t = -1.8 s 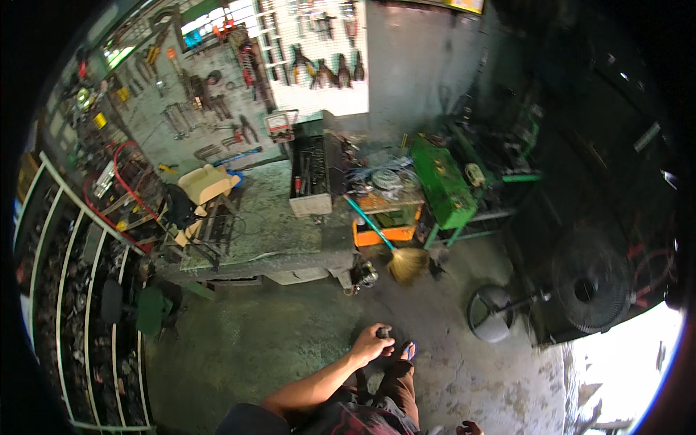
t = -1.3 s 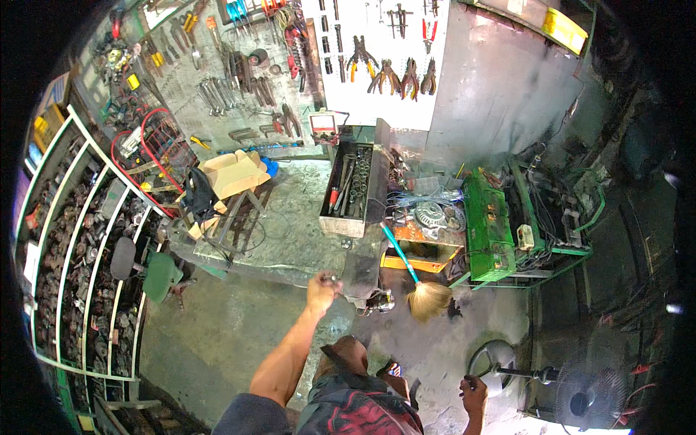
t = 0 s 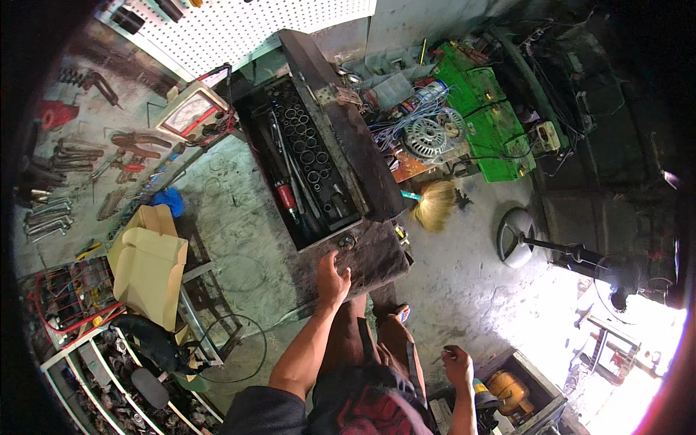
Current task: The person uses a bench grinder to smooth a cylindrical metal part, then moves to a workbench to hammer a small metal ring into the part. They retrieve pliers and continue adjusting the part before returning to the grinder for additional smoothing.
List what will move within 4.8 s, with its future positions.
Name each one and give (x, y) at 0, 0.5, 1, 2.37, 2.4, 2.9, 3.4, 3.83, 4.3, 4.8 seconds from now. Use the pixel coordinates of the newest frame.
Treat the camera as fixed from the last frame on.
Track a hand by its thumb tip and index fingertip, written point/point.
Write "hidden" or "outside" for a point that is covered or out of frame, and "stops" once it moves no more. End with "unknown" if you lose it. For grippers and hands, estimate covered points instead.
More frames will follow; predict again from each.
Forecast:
black round solenoid cap: (347, 243) (353, 273) (416, 320) (520, 414) (520, 414) (528, 411) (529, 412) (522, 412) (520, 421) (519, 423)
left hand: (347, 265)/(337, 250) (360, 265)/(358, 262) (388, 324)/(425, 295) (489, 429)/(534, 383) (490, 429)/(534, 382) (525, 408)/(537, 390) (528, 411)/(539, 391) (525, 405)/(536, 389) (517, 412)/(531, 406) (510, 409)/(531, 409)
right hand: (444, 353)/(447, 348) (408, 328)/(411, 317) (424, 352)/(444, 328) (492, 411)/(536, 400) (493, 411)/(537, 400) (499, 409)/(541, 397) (502, 409)/(540, 400) (511, 422)/(542, 410) (513, 420)/(528, 413) (518, 421)/(525, 412)

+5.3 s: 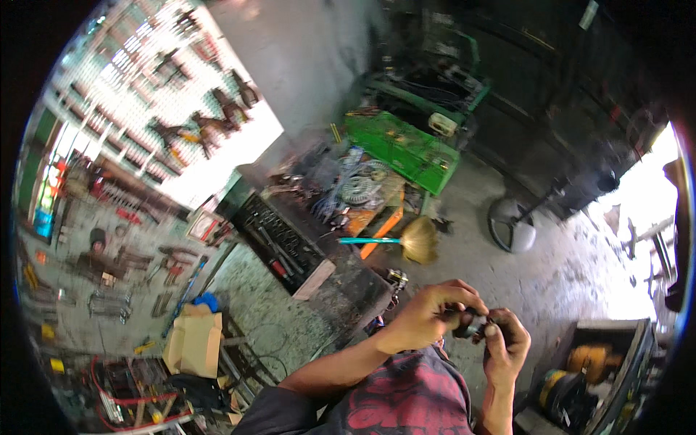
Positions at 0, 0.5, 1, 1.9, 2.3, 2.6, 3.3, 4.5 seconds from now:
black round solenoid cap: (470, 324) (433, 303) (397, 290) (392, 292) (383, 290) (378, 277) (229, 314) (290, 228)
small copper terminal bolt: hidden hidden hidden (405, 300) (400, 294) hidden hidden (292, 236)
combination pliers with dark red handles: (229, 108) (229, 108) (229, 108) (229, 108) (229, 108) (229, 108) (229, 108) (355, 231)
left hand: (460, 322)/(480, 313) (429, 299)/(431, 285) (399, 312)/(393, 285) (382, 276)/(389, 278) (387, 280)/(384, 279) (387, 270)/(383, 268) (227, 303)/(232, 310) (281, 202)/(290, 215)
right hand: (489, 324)/(485, 322) (452, 307)/(445, 306) (414, 301)/(415, 291) (403, 314)/(409, 290) (408, 315)/(416, 289) (394, 287)/(400, 276) (260, 160)/(267, 161) (371, 249)/(364, 244)

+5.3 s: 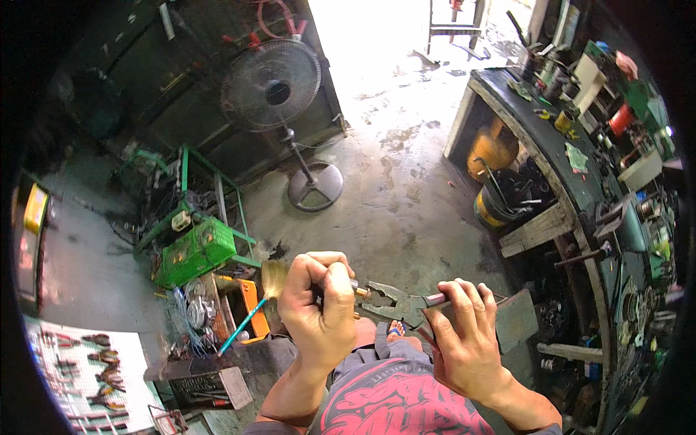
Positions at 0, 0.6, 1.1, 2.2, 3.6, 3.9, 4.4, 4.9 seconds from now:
black round solenoid cap: (332, 293) (463, 175) (486, 131) (531, 128) (531, 130) (533, 135) (533, 142) (534, 131)
small copper terminal bolt: (362, 293) (485, 187) hidden (545, 141) (545, 144) stops
combination pliers with dark red handles: (408, 307) (503, 222) (517, 171) (554, 176) (555, 180) (556, 185) stops
left hand: (340, 267)/(332, 282) (473, 162)/(467, 170) (497, 128)/(489, 132) (540, 127)/(538, 130) (541, 130)/(536, 132) (543, 135)/(538, 138) (543, 143)/(538, 145) (544, 131)/(543, 137)
right hand: (431, 334)/(430, 306) (499, 260)/(507, 246) (517, 199)/(520, 208) (555, 211)/(561, 196) (552, 214)/(561, 198) (553, 219)/(562, 205) (556, 208)/(555, 216) (553, 214)/(550, 209)

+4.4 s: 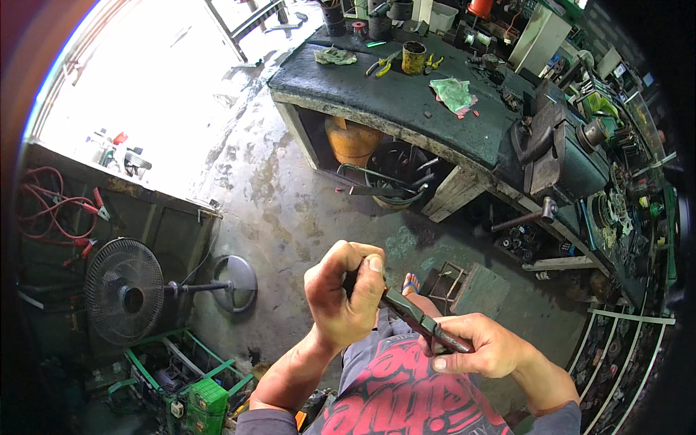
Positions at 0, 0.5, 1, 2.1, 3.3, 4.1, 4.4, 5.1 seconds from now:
black round solenoid cap: (352, 282) (344, 266) (349, 284) (348, 242) (378, 239) (386, 228) (397, 233) (406, 221)
small copper terminal bolt: (386, 275) (386, 273) (394, 280) (380, 251) (410, 254) (416, 242) (427, 248) (433, 237)
combination pliers with dark red handles: (422, 322) (433, 308) (421, 317) (437, 287) (434, 297) (448, 283) (442, 288) (447, 281)
left hand: (374, 258)/(364, 276) (363, 238)/(366, 254) (371, 253)/(368, 260) (368, 219)/(362, 238) (401, 218)/(397, 229) (408, 210)/(402, 223) (417, 216)/(409, 233) (425, 206)/(416, 220)
right hand: (429, 369)/(438, 356) (432, 360)/(432, 332) (430, 364)/(412, 347) (444, 330)/(440, 306) (444, 339)/(426, 325) (442, 325)/(439, 310) (460, 327)/(440, 323) (460, 316)/(441, 312)

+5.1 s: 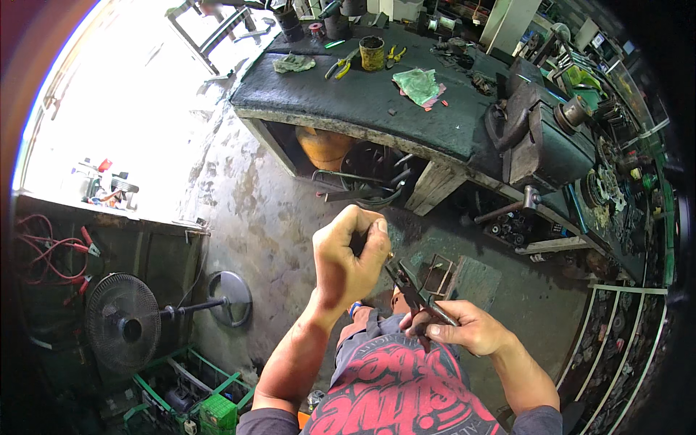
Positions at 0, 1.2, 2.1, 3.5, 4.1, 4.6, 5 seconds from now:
black round solenoid cap: (359, 243) (424, 181) (384, 69) (396, 49) (404, 66) (413, 79) (421, 76)
small copper terminal bolt: (389, 257) (441, 203) hidden (412, 69) hidden hidden hidden
combination pliers with dark red handles: (414, 295) (459, 245) (412, 132) (461, 119) stops
left hand: (378, 224)/(370, 240) (428, 177)/(422, 190) (400, 78)/(396, 84) (408, 56)/(405, 59) (400, 67)/(403, 74) (406, 81)/(418, 88) (412, 78)/(425, 88)
right hand: (428, 332)/(412, 326) (483, 272)/(468, 279) (419, 142)/(405, 148) (410, 74)/(415, 73) (417, 83)/(421, 82) (408, 101)/(419, 79) (424, 86)/(425, 82)

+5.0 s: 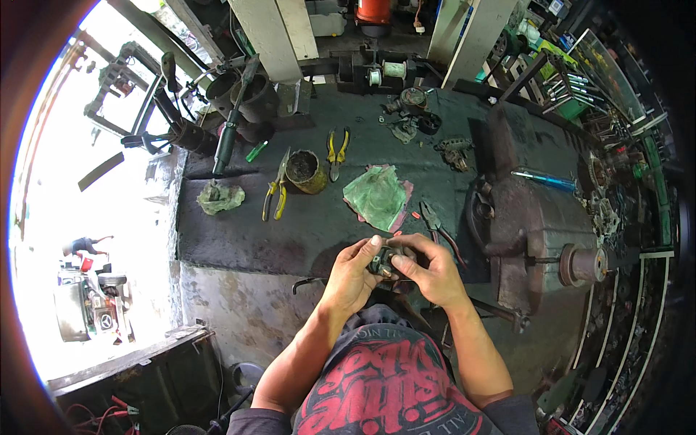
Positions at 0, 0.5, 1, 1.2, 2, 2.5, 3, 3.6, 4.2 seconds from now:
black round solenoid cap: (385, 261) (387, 259) (401, 266) (402, 270) (402, 251) (265, 332) hidden hidden hidden
small copper terminal bolt: hidden hidden hidden hidden (377, 290) (233, 354) (135, 324) (91, 211) (106, 125)
left hand: (372, 237)/(391, 242) (373, 237)/(391, 244) (381, 254)/(393, 249) (382, 259)/(392, 255) (366, 300)/(361, 288) (236, 365)/(222, 356) (138, 333)/(129, 326) (91, 220)/(88, 212) (103, 127)/(106, 126)
right hand: (391, 265)/(391, 246) (388, 280)/(391, 247) (393, 289)/(399, 250) (392, 291)/(400, 254) (404, 265)/(412, 238) (251, 356)/(232, 350) (142, 321)/(134, 319) (93, 212)/(90, 202) (116, 120)/(117, 119)

